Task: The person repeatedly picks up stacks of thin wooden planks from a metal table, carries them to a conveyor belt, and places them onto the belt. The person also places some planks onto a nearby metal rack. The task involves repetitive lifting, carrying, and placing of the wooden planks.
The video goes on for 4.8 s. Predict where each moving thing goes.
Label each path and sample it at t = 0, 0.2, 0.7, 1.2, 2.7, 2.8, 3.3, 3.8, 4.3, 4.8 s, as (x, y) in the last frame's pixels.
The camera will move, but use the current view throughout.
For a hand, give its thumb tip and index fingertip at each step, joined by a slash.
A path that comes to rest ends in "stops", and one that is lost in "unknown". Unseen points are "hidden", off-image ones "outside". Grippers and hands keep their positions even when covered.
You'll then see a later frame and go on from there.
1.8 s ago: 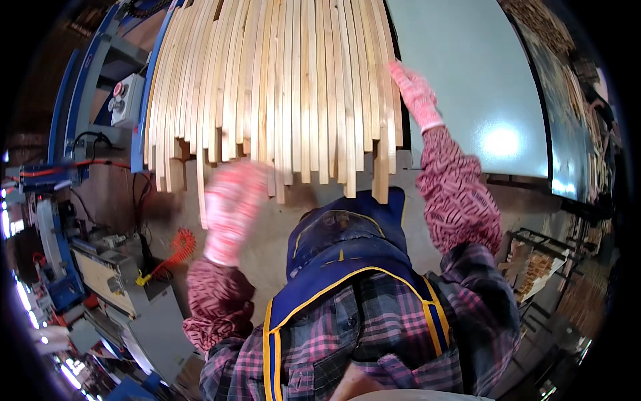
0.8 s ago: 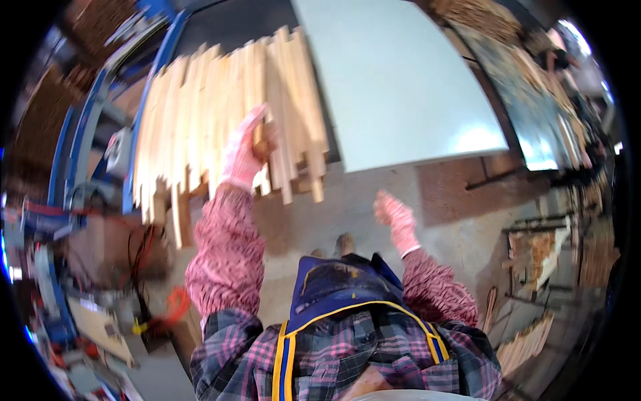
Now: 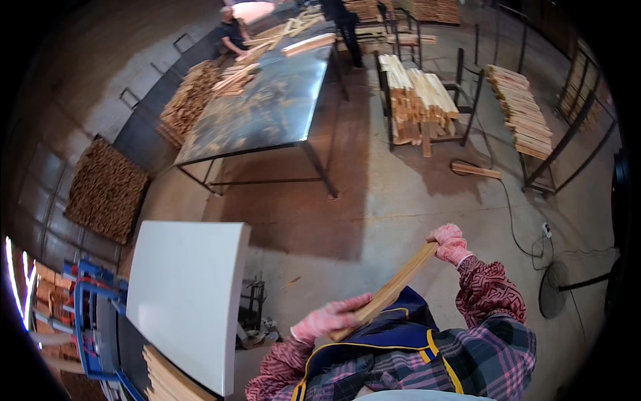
single wooden plank: (391, 289) (411, 180) (423, 117) (398, 72) hidden hidden hidden hidden hidden hidden
stack of thin wooden planks: (309, 44) (309, 44) (309, 44) (309, 44) (310, 56) (310, 55) (302, 60) (282, 92) (280, 102) (278, 85)
small bundle of wooden planks: hidden hidden hidden hidden hidden hidden (262, 35) (262, 35) (294, 56) (297, 58)
left hand: (352, 311)/(364, 289) (322, 201)/(344, 196) (362, 129)/(366, 133) (331, 106)/(333, 111) (314, 65)/(304, 69) (314, 62)/(303, 67) (309, 54)/(297, 63) (290, 76)/(273, 84) (291, 81)/(272, 88) (292, 65)/(278, 68)
right hand: (431, 251)/(429, 238) (436, 238)/(443, 235) (426, 140)/(436, 148) (402, 82)/(411, 89) (317, 44)/(321, 42) (316, 44)/(321, 43) (307, 52)/(311, 55) (291, 76)/(291, 81) (297, 57)/(299, 53) (299, 59)/(299, 58)

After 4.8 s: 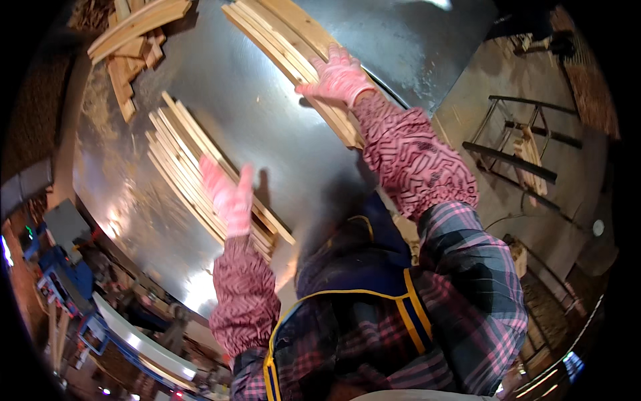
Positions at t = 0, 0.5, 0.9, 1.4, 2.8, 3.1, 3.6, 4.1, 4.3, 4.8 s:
stack of thin wooden planks: (203, 175) (212, 182) (212, 182) (212, 182) (220, 198) (235, 239) (209, 250) (193, 246) (199, 236) (170, 253)
small bundle of wooden planks: (306, 60) (300, 80) (273, 105) (243, 147) hidden hidden hidden hidden hidden hidden
left hand: (252, 167)/(205, 155) (317, 115)/(301, 110) (279, 170)/(252, 174) (286, 208)/(264, 187) (191, 234)/(189, 229) (225, 272)/(215, 250) (226, 287)/(197, 278) (199, 281)/(181, 269) (202, 261)/(189, 267) (169, 290)/(159, 282)
right hand: (302, 90)/(316, 53) (335, 97)/(352, 53) (328, 124)/(331, 79) (248, 165)/(277, 113) (247, 186)/(262, 155) (252, 240)/(257, 220) (229, 248)/(223, 234) (178, 236)/(177, 234) (193, 219)/(187, 215) (161, 244)/(162, 215)

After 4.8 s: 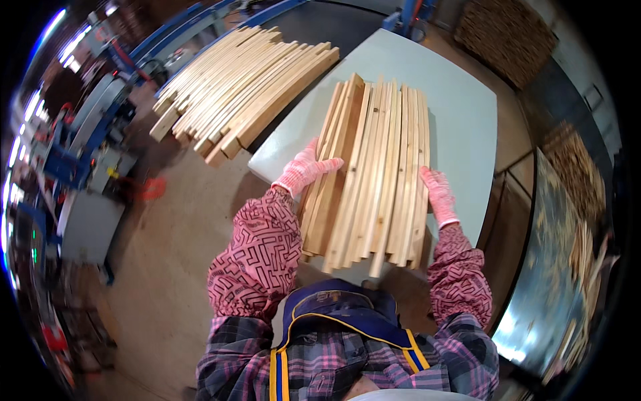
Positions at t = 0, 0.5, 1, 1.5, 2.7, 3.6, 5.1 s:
stack of thin wooden planks: (376, 172) (399, 170) (399, 170) (399, 170) (399, 170) (399, 170) (394, 163)
few thin wooden planks: (330, 160) (314, 111) (304, 118) (304, 118) hidden hidden hidden
single brownish wooden plank: hidden hidden (308, 119) (310, 117) (313, 141) (316, 151) (315, 145)
left hand: (342, 165)/(322, 145) (299, 113)/(291, 89) (231, 98)/(238, 87) (230, 100)/(246, 90) (180, 66)/(176, 56) (232, 104)/(240, 87) (300, 164)/(311, 154)
right hand: (421, 172)/(425, 172) (437, 142)/(448, 137) (305, 97)/(336, 108) (304, 121)/(313, 134) (308, 153)/(315, 157) (314, 159)/(309, 165) (356, 214)/(385, 184)

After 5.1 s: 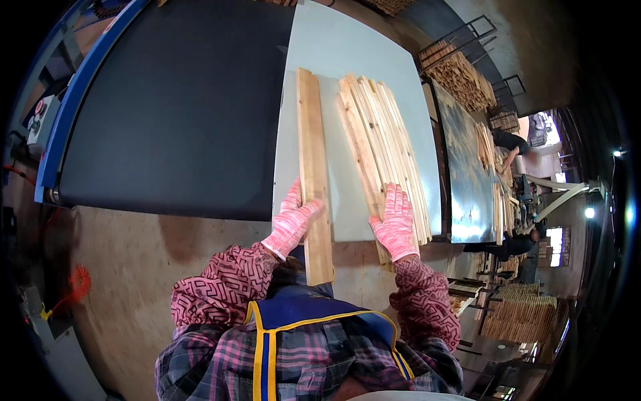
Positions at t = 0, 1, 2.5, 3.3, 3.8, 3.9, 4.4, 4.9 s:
stack of thin wooden planks: (386, 160) (406, 176) (87, 135) (87, 140) hidden hidden hidden hidden
single brownish wooden plank: (314, 170) (473, 190) hidden hidden hidden hidden hidden hidden
left hand: (319, 203)/(305, 179) (410, 191)/(398, 176) (85, 178)/(71, 153) (140, 194)/(128, 165) (378, 273)/(390, 256) (381, 282)/(387, 266) (435, 284)/(433, 276) (467, 254)/(464, 247)
right hand: (374, 218)/(393, 186) (467, 154)/(464, 142) (129, 139)/(144, 140) (236, 295)/(244, 276) (347, 331)/(343, 327) (353, 328)/(348, 323) (405, 318)/(400, 320) (432, 296)/(429, 297)

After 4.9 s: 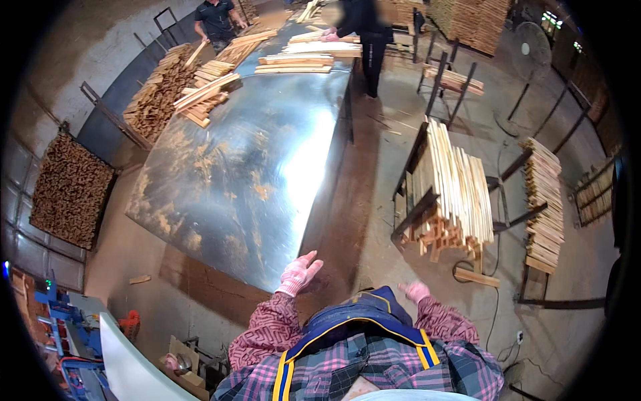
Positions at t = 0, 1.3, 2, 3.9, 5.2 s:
stack of pale wooden planks: (322, 47) (313, 31) (307, 41) (268, 93) (287, 109)
left hand: (320, 263)/(311, 252) (302, 115)/(286, 122) (317, 64)/(300, 75) (276, 126)/(272, 122) (310, 127)/(295, 125)
right hand: (399, 291)/(401, 289) (335, 48)/(339, 45) (326, 52)/(336, 55) (255, 93)/(244, 95) (340, 153)/(340, 153)

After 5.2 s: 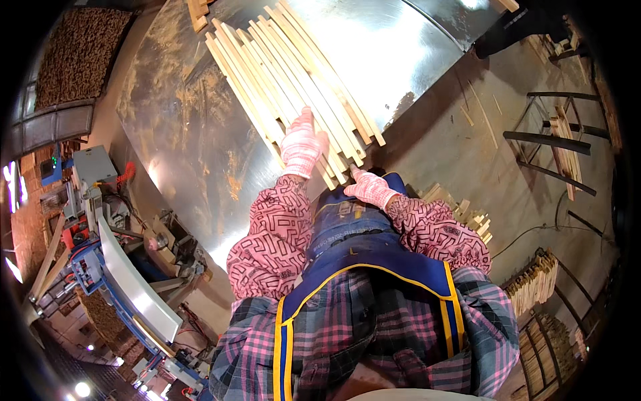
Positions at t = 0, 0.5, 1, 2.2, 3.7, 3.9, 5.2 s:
stack of pale wooden planks: (295, 90) (310, 90) stops
single wooden plank: hidden (284, 88) (249, 120) (453, 267) hidden hidden hidden
bunch of pale wooden planks: hidden hidden hidden (438, 252) (448, 271) (470, 296) (463, 294)
left hand: (324, 133)/(306, 110) (330, 142)/(325, 124) (269, 155)/(264, 150) (348, 225)/(375, 214) (429, 287)/(420, 284) (451, 313)/(443, 312) (433, 290)/(443, 284)
right hand: (346, 189)/(354, 171) (386, 182)/(387, 167) (400, 150)/(438, 115) (429, 280)/(436, 286) (443, 291)/(441, 295) (464, 317)/(460, 320) (444, 288)/(448, 287)

